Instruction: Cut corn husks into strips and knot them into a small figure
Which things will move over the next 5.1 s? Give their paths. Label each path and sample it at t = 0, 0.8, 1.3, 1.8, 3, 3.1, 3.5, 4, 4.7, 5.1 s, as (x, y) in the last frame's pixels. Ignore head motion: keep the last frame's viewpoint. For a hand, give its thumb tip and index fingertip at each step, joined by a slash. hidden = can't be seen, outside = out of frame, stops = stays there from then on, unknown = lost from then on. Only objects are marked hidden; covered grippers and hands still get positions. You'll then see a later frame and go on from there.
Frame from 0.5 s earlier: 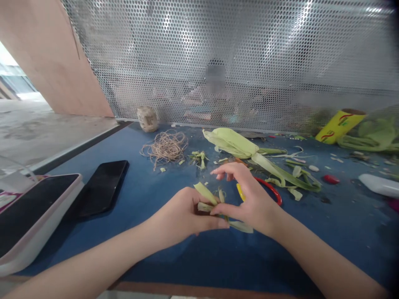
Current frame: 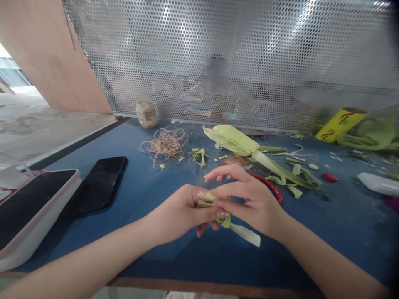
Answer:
knotted green corn husk strips: (224, 217) (223, 215) (224, 218) (223, 211) (223, 208) (225, 207) (222, 201) (229, 185) (217, 189) (215, 194)
left hand: (228, 214)/(222, 226) (218, 227)/(235, 223) (224, 234)/(238, 217) (226, 223)/(233, 214) (227, 219)/(226, 214) (228, 220)/(225, 214) (227, 209)/(208, 182) (218, 199)/(204, 177) (215, 181)/(213, 182) (217, 184)/(211, 188)
right hand: (218, 200)/(204, 201) (226, 210)/(220, 214) (230, 215)/(223, 220) (232, 209)/(226, 219) (224, 221)/(218, 183) (223, 221)/(214, 181) (213, 226)/(214, 211) (226, 189)/(228, 186) (224, 193)/(214, 178) (226, 192)/(217, 195)

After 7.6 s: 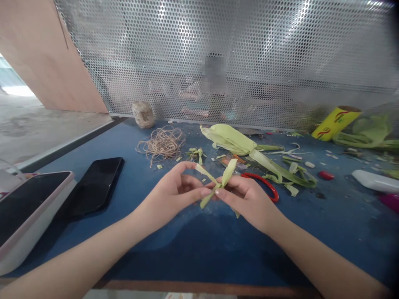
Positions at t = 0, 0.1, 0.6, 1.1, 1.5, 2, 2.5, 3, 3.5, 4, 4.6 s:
knotted green corn husk strips: (218, 186) (221, 187) (224, 177) (223, 191) (228, 188) (214, 214) (213, 209) (220, 190) (227, 184) (223, 195) (214, 188)
left hand: (213, 195)/(203, 173) (215, 202)/(205, 172) (202, 184)/(194, 173) (224, 211)/(224, 211) (226, 217)/(215, 218) (211, 196)/(209, 196) (209, 191)/(206, 199) (229, 218)/(226, 217) (223, 213)/(217, 217) (210, 198)/(205, 198) (218, 200)/(205, 175)
right hand: (212, 192)/(206, 192) (212, 194)/(208, 194) (220, 182)/(214, 180) (214, 200)/(216, 192) (218, 191)/(222, 189) (208, 225)/(202, 219) (204, 211)/(204, 228) (211, 198)/(208, 190) (216, 189)/(220, 186) (212, 200)/(216, 197) (215, 184)/(201, 181)

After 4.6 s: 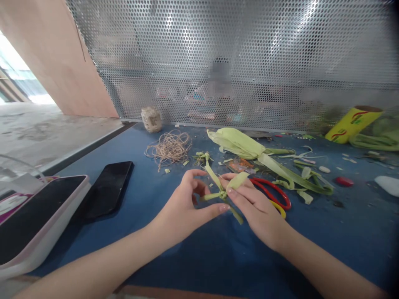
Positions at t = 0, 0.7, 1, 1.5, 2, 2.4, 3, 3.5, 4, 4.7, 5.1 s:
knotted green corn husk strips: (223, 194) (217, 202) (219, 207) (224, 206) (225, 200) (230, 201) (224, 205) (226, 200) (226, 187) (221, 197) (226, 206)
left hand: (227, 207)/(213, 181) (229, 205)/(230, 208) (229, 212)/(229, 220) (225, 206)/(219, 190) (216, 207)/(211, 181) (218, 208)/(215, 185) (219, 194)/(212, 176) (220, 196)/(212, 205) (217, 209)/(212, 215) (211, 209)/(210, 219) (213, 218)/(211, 232)
right hand: (224, 190)/(209, 187) (226, 194)/(221, 199) (230, 193)/(226, 199) (223, 214)/(210, 185) (218, 204)/(222, 198) (225, 203)/(226, 204) (219, 209)/(220, 210) (223, 200)/(229, 207) (225, 194)/(219, 189) (223, 209)/(223, 193) (220, 214)/(216, 205)

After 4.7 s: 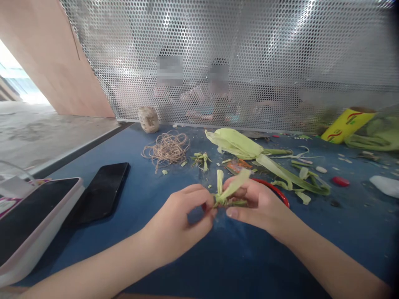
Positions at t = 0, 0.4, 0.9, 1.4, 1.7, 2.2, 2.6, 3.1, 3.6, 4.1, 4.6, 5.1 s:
knotted green corn husk strips: (220, 199) (225, 209) (225, 209) (222, 202) (224, 204) (214, 197) (212, 196) (213, 203) (215, 200) (221, 208) (229, 206) (219, 223)
left hand: (210, 212)/(209, 223) (212, 221)/(210, 237) (211, 223)/(213, 240) (218, 220)/(210, 201) (225, 219)/(215, 175) (217, 204)/(220, 198) (214, 203)/(214, 208) (218, 209)/(212, 222) (218, 211)/(217, 209) (219, 217)/(203, 166) (217, 200)/(204, 167) (220, 208)/(218, 205)
right hand: (222, 213)/(222, 196) (219, 218)/(215, 208) (219, 215)/(220, 209) (223, 198)/(212, 196) (231, 203)/(210, 186) (225, 197)/(222, 189) (229, 193)/(237, 202) (222, 206)/(219, 180) (219, 211)/(208, 188) (218, 207)/(215, 209) (223, 210)/(225, 209) (213, 231)/(211, 226)

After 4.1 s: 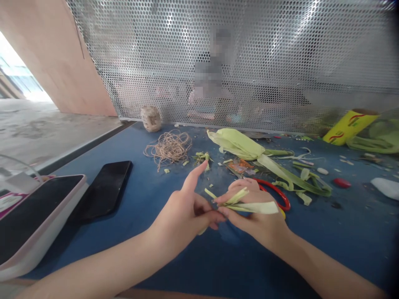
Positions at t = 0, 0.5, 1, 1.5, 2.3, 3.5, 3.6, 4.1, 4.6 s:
knotted green corn husk strips: (223, 206) (231, 204) (221, 221) (229, 193) (230, 208) (223, 200) (221, 197) (216, 193) (216, 198)
left hand: (220, 214)/(205, 165) (220, 198)/(206, 165) (222, 205)/(220, 203) (206, 181)/(200, 175) (227, 210)/(209, 189) (225, 201)/(229, 193) (224, 201)/(227, 192) (220, 198)/(223, 192) (225, 205)/(225, 202)
right hand: (220, 205)/(217, 207) (225, 208)/(227, 207) (215, 228)/(213, 224) (224, 198)/(214, 194) (229, 204)/(228, 197) (228, 215)/(217, 215) (227, 217)/(215, 213) (226, 211)/(214, 205) (226, 199)/(227, 198)

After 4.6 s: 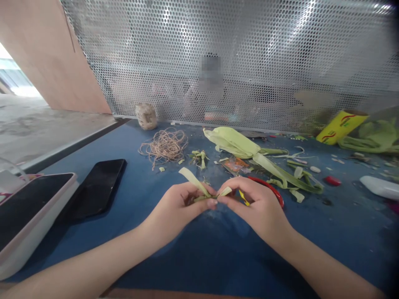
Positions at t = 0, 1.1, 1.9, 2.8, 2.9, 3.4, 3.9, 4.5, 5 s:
knotted green corn husk strips: (211, 196) (208, 206) (215, 207) (219, 207) (220, 211) (215, 222) (223, 226) (216, 225) (219, 228)
left hand: (219, 203)/(219, 201) (217, 212)/(216, 214) (227, 225)/(219, 239) (219, 215)/(222, 234) (222, 213)/(223, 233) (216, 215)/(231, 232) (228, 243)/(233, 249) (228, 240)/(216, 242) (222, 238)/(213, 242)
right hand: (220, 197)/(222, 197) (226, 207)/(214, 209) (216, 213)/(212, 194) (223, 219)/(220, 217) (224, 212)/(223, 196) (225, 216)/(219, 222) (223, 223)/(224, 226) (221, 218)/(212, 224) (222, 220)/(218, 231)

